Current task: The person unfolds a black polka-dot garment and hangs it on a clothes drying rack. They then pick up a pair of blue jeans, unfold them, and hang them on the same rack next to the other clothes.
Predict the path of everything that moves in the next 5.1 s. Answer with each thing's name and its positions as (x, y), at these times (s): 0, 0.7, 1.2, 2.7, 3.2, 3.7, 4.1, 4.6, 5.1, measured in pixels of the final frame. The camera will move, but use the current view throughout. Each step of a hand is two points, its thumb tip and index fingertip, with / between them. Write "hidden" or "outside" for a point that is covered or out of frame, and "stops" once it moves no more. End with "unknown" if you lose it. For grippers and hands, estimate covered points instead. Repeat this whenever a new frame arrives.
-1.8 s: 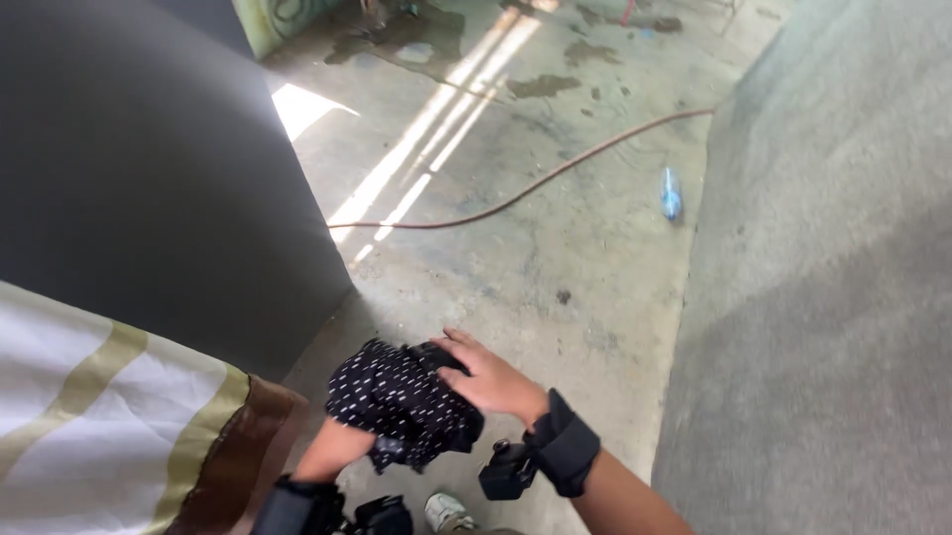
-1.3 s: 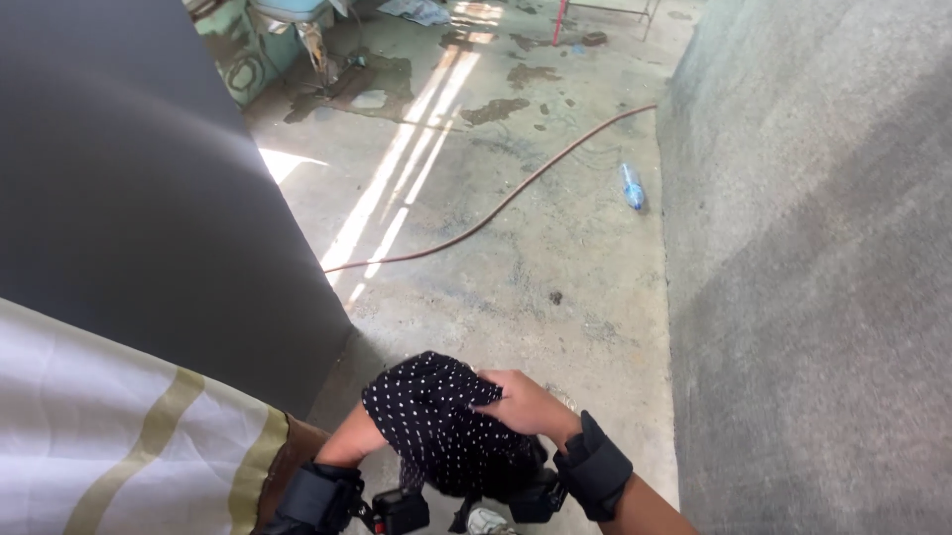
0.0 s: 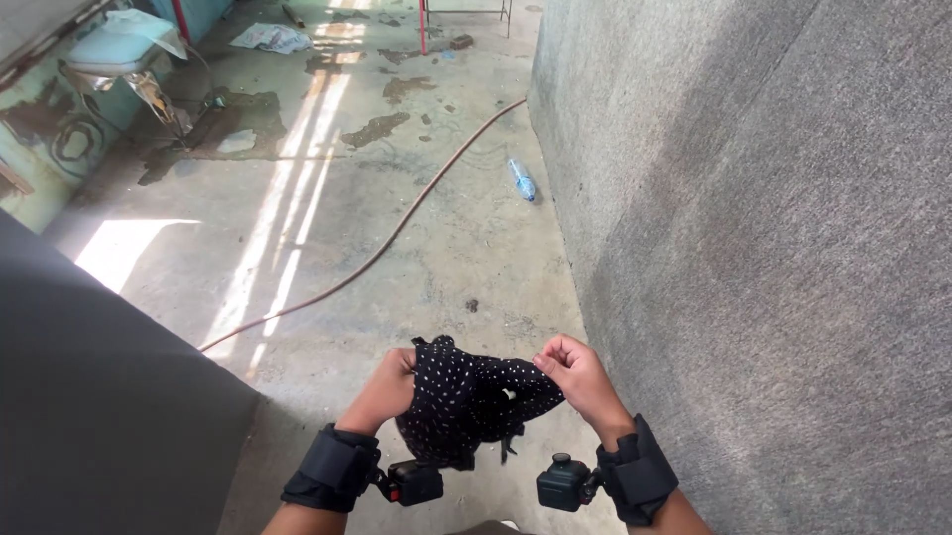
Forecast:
black polka-dot garment: (469, 398) (520, 404) (467, 351) (490, 136) (518, 119) (489, 95) (474, 65) (479, 49) (501, 22)
left hand: (437, 380)/(441, 378) (499, 378)/(511, 366) (451, 324)/(430, 321) (491, 113)/(496, 114) (496, 119)/(507, 101) (471, 100)/(475, 98) (456, 72)/(453, 71) (445, 54)/(450, 45) (462, 32)/(463, 25)
right hand: (536, 360)/(542, 367) (530, 390)/(513, 353) (496, 309)/(496, 312) (517, 141)/(509, 120) (521, 110)/(514, 96) (495, 70)/(492, 53) (488, 44)/(486, 32) (496, 19)/(491, 20) outside

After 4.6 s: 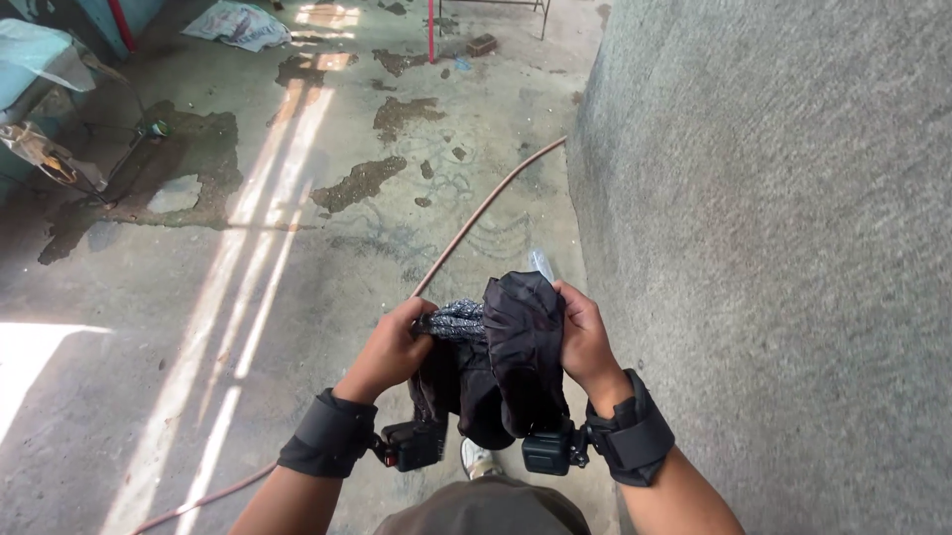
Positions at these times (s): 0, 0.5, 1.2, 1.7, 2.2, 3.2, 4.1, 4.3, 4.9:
black polka-dot garment: (494, 357) (546, 261) (421, 276) (155, 447) outside outside outside outside outside
left hand: (422, 337)/(433, 312) (464, 253)/(466, 237) (336, 288)/(336, 293) (93, 435)/(103, 410) outside outside outside outside outside
right hand: (537, 307)/(526, 302) (586, 214)/(575, 221) (457, 206)/(442, 208) (184, 402)/(132, 387) outside outside outside outside outside

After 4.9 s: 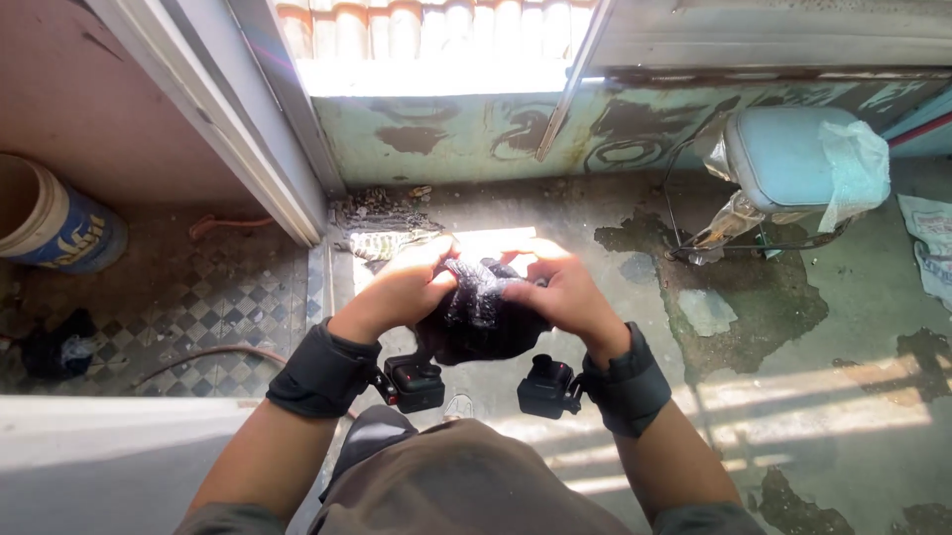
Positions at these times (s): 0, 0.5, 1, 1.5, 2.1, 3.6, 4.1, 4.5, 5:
black polka-dot garment: (479, 312) (447, 233) (381, 117) (444, 61) (548, 25) (571, 36) (612, 77) (705, 36) (773, 34)
left hand: (453, 276)/(457, 257) (450, 172)/(442, 170) (378, 61)/(393, 62) (456, 44)/(460, 45) (535, 12)/(550, 13) (600, 36)/(619, 26) (645, 71)/(649, 56) (739, 24)/(748, 15) (807, 24)/(823, 18)
right hand: (509, 288)/(507, 259) (472, 203)/(476, 202) (395, 107)/(401, 104) (488, 29)/(491, 28) outside/(598, 0) (576, 34)/(622, 41) (631, 78)/(645, 88) (732, 39)/(742, 53) (802, 39)/(812, 49)

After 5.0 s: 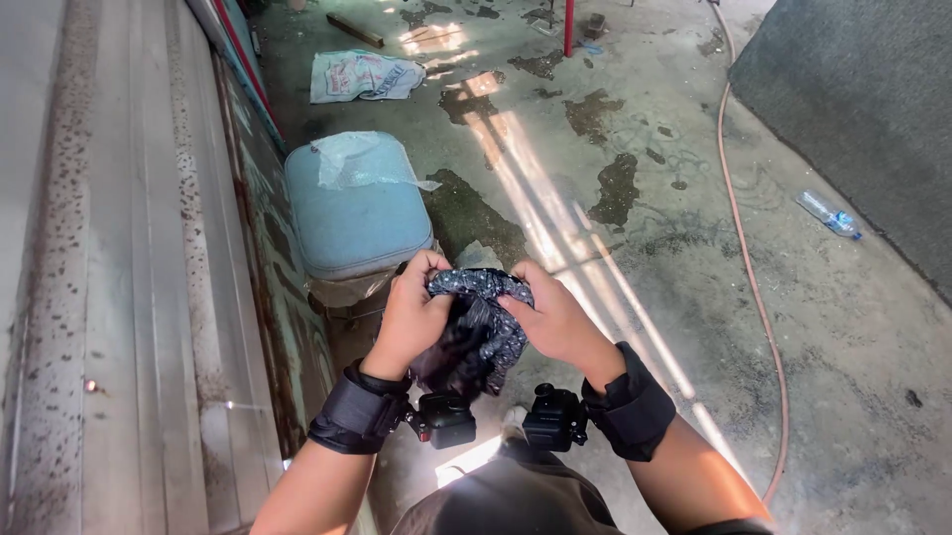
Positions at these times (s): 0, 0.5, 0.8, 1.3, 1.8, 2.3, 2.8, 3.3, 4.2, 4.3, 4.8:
black polka-dot garment: (473, 330) (515, 248) (550, 191) (549, 151) (521, 95) (578, 76) (648, 51) (644, 5) outside outside outside
left hand: (447, 286)/(447, 271) (504, 200)/(504, 185) (549, 157)/(548, 148) (542, 123)/(549, 115) (517, 57)/(534, 49) (581, 71)/(589, 72) (647, 31)/(651, 23) outside outside outside outside
right hand: (500, 301)/(509, 288) (539, 246)/(545, 237) (578, 191)/(563, 177) (569, 127)/(568, 107) (529, 108)/(543, 106) (600, 61)/(596, 49) (653, 42)/(654, 38) (654, 13)/(651, 9) outside outside outside

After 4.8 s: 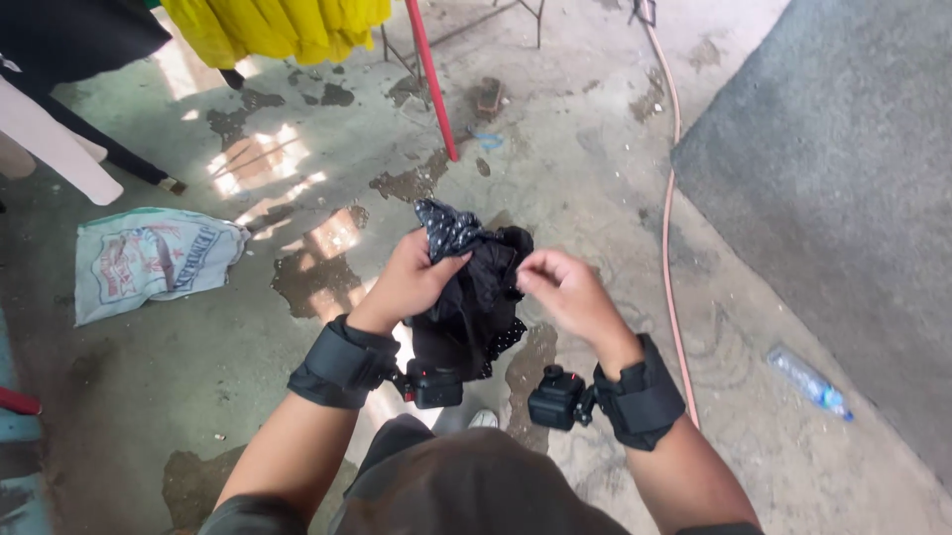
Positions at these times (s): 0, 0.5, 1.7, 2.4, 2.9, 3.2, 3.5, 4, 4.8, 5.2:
black polka-dot garment: (470, 290) (432, 195) outside outside (188, 5) outside outside outside outside (205, 12)
left hand: (464, 256)/(470, 244) (438, 168)/(450, 151) outside outside/(228, 23) (182, 7)/(200, 29) outside outside outside outside outside
right hand: (527, 272)/(525, 269) (446, 198)/(440, 177) outside outside outside outside outside outside outside outside/(221, 1)

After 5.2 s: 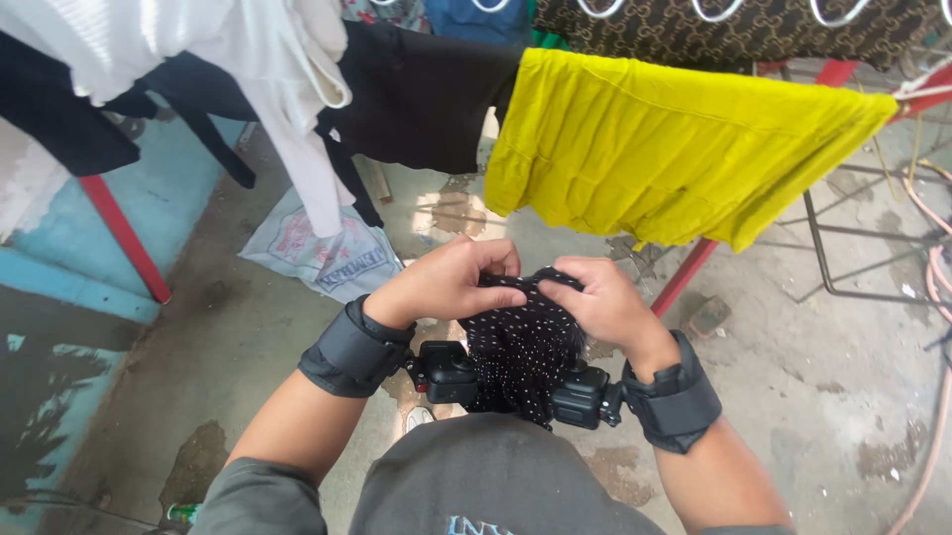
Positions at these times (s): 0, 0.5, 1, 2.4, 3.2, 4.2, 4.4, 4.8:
black polka-dot garment: (521, 339) (541, 295) (488, 271) (545, 240) (495, 270) (492, 248) (502, 242) (508, 232)
left hand: (520, 301)/(509, 282) (481, 303)/(446, 295) (481, 194)/(446, 206) (483, 269)/(467, 206) (482, 192)/(486, 212) (397, 163)/(396, 164) (413, 149)/(426, 159) (423, 134)/(411, 122)
right hand: (543, 296)/(545, 298) (628, 221)/(631, 234) (584, 243)/(612, 235) (642, 186)/(618, 200) (586, 230)/(581, 224) (584, 242)/(591, 191) (599, 224)/(608, 211) (631, 191)/(644, 158)

